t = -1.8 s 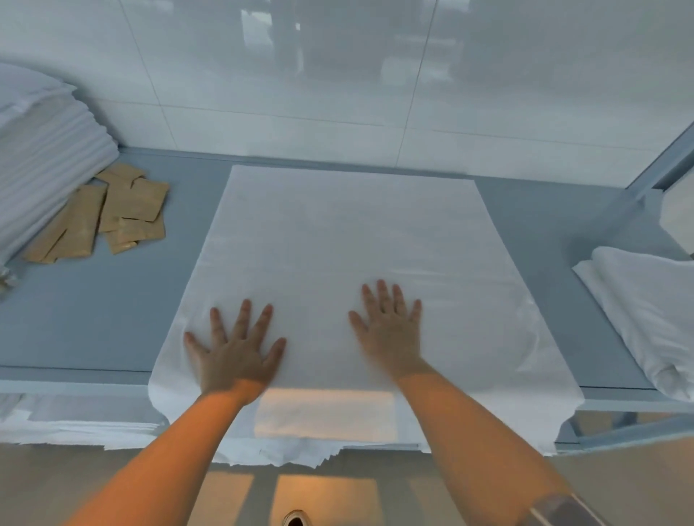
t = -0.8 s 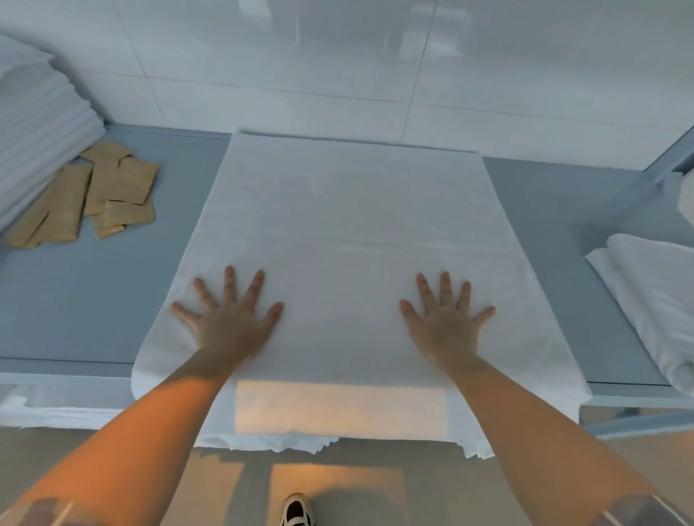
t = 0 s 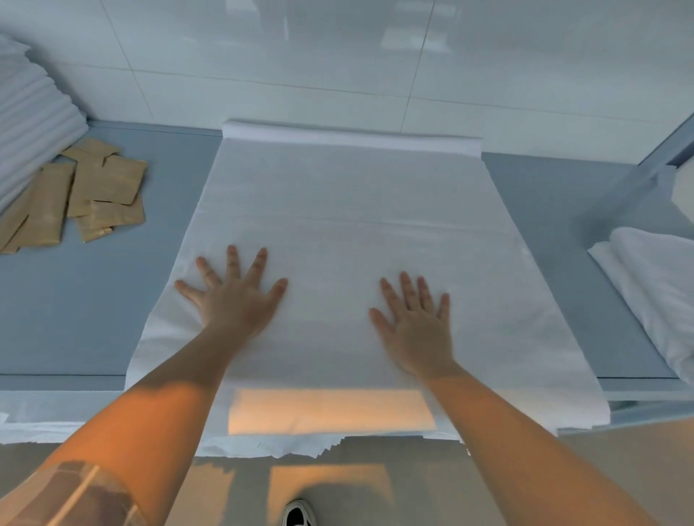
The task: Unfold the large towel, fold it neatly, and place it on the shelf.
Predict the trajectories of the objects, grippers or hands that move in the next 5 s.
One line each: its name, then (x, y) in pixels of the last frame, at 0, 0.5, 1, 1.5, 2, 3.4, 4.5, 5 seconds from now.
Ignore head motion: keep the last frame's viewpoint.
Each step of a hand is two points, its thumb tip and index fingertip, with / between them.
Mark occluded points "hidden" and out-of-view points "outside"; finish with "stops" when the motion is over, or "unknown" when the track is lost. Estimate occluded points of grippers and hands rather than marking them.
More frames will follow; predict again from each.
large white towel: (358, 255) (366, 264) (367, 256) (363, 253) (362, 258) (368, 260) (366, 256) (371, 278)
left hand: (283, 275)/(260, 248) (327, 359)/(309, 316) (328, 341)/(310, 298) (321, 309)/(306, 276) (285, 316)/(282, 295) (315, 430)/(332, 363) (188, 380)/(223, 333) (161, 419)/(204, 372)
right hand: (376, 310)/(386, 279) (445, 332)/(455, 299) (422, 335)/(430, 300) (347, 344)/(342, 308) (491, 355)/(500, 325) (392, 412)/(366, 371) (488, 383)/(469, 338) (562, 420)/(524, 371)

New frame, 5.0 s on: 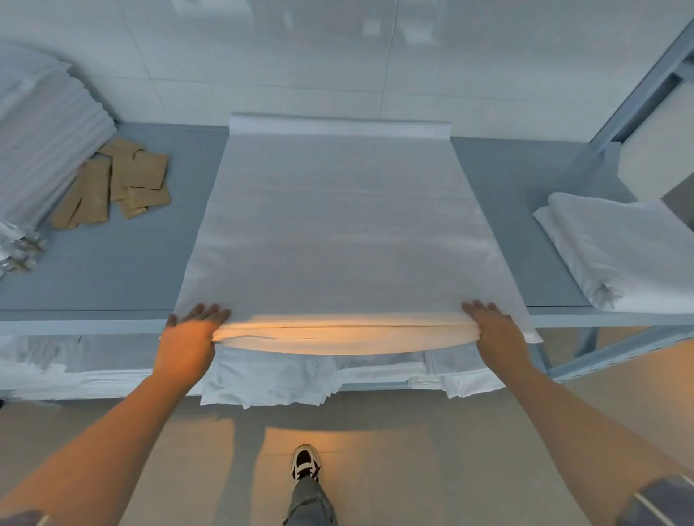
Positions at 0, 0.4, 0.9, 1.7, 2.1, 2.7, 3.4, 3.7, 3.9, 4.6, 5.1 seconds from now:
large white towel: (347, 233) (353, 257) (395, 323) (378, 239) (357, 243) (344, 246) stops
left hand: (198, 335)/(226, 306) (156, 343)/(179, 323) (89, 388)/(116, 335) (151, 160)/(146, 156) (233, 170)/(216, 175) (239, 186)/(228, 187) (279, 198)/(263, 181) (274, 195)/(268, 187) (338, 211)/(344, 198) (365, 225)/(356, 212) (378, 235)/(365, 215)
right hand: (491, 332)/(467, 301) (538, 342)/(515, 314) (656, 328)/(642, 303) (586, 159)/(577, 146) (456, 175)/(462, 172) (427, 184)/(435, 182) (304, 201)/(307, 182) (387, 205)/(392, 190) (378, 217)/(375, 198) (408, 221)/(409, 205) (451, 238)/(459, 220)

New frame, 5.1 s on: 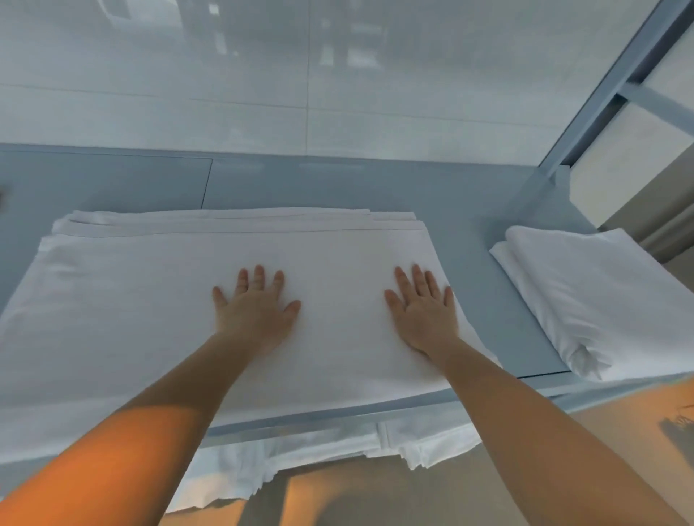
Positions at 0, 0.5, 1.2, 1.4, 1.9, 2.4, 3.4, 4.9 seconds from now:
large white towel: (239, 314) (239, 314) (239, 314) (239, 314) (239, 314) (239, 314) (239, 314) (274, 306)
left hand: (294, 295)/(279, 265) (331, 363)/(327, 323) (171, 376)/(148, 334) (172, 374)/(149, 332) (61, 395)/(44, 350) (71, 326)/(31, 292) (62, 322)/outside (214, 313)/(237, 280)
right hand: (393, 291)/(402, 265) (338, 346)/(336, 313) (389, 341)/(397, 308) (307, 345)/(317, 310) (175, 350)/(180, 316) (148, 360)/(151, 321) (126, 264)/(117, 240) (268, 300)/(266, 266)

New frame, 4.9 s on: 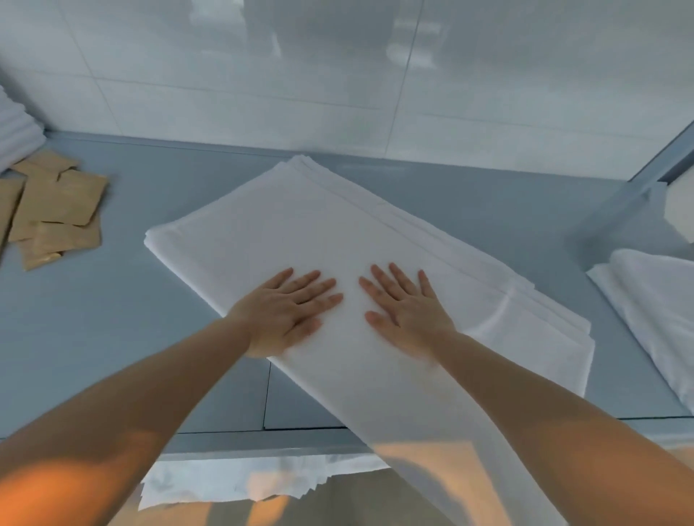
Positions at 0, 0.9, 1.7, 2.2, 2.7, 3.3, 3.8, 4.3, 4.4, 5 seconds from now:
large white towel: (374, 314) (362, 316) (382, 308) (389, 308) (394, 296) (394, 296) (394, 296) (394, 296) (394, 296) (407, 309)
left hand: (322, 317)/(341, 285) (326, 300)/(315, 266) (329, 335)/(315, 298) (335, 389)/(319, 339) (336, 370)/(321, 324) (351, 496)/(350, 406) (276, 450)/(309, 396) (271, 466)/(324, 394) (276, 460)/(327, 395) (268, 502)/(323, 420)
right hand: (370, 308)/(364, 272) (355, 303)/(360, 269) (391, 337)/(392, 304) (418, 375)/(422, 335) (353, 384)/(354, 344) (379, 507)/(403, 401) (376, 465)/(363, 425) (536, 469)/(513, 403) (509, 458)/(467, 402) (535, 477)/(494, 424)

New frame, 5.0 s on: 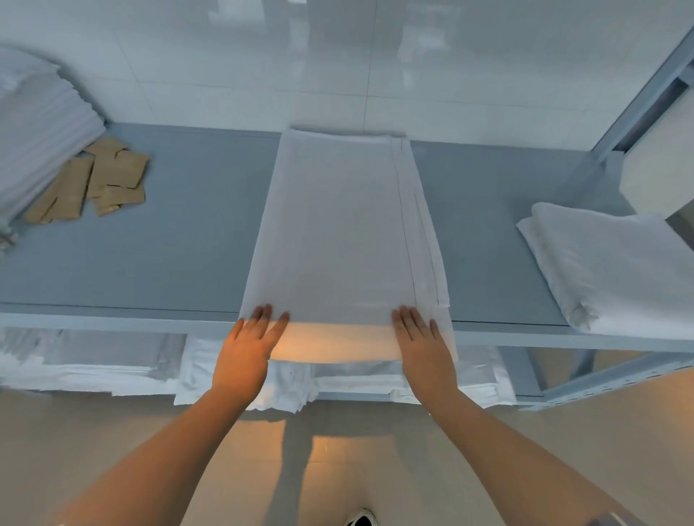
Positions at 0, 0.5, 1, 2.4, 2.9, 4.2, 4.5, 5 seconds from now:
large white towel: (349, 241) (343, 270) (334, 308) (355, 251) (346, 279) (348, 248) (348, 248) (354, 258)
left hand: (245, 348)/(282, 304) (224, 406)/(255, 385) (187, 401)/(218, 382) (257, 155)/(260, 151) (278, 218)/(282, 221) (311, 215)/(310, 197) (316, 215)/(307, 196) (312, 259)/(300, 235)
right hand: (425, 348)/(403, 317) (448, 406)/(424, 367) (482, 412)/(468, 382) (449, 178)/(458, 185) (406, 227)/(410, 233) (317, 220)/(311, 201) (370, 219)/(381, 203) (348, 250)/(353, 229)

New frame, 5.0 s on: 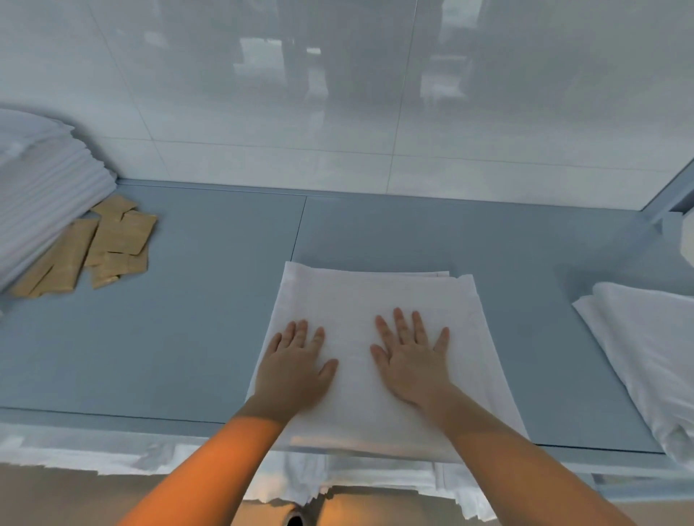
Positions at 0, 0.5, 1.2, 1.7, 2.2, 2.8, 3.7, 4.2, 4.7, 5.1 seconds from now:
large white towel: (384, 356) (375, 324) (363, 338) stops
left hand: (332, 354)/(319, 320) (322, 335)/(313, 301) (317, 354)/(296, 325) (307, 358)/(292, 327) (313, 344)/(283, 310) (307, 359)/(263, 327) (383, 393)/(325, 368) (421, 383)/(361, 350) (472, 421)/(433, 393) (478, 448)/(433, 391)
right hand: (376, 342)/(381, 313) (338, 327)/(339, 297) (390, 349)/(403, 318) (417, 356)/(425, 321) (358, 359)/(348, 329) (283, 264)/(284, 246) (325, 331)/(306, 307) (394, 340)/(375, 317) (428, 305)/(421, 278) (437, 328)/(431, 298)

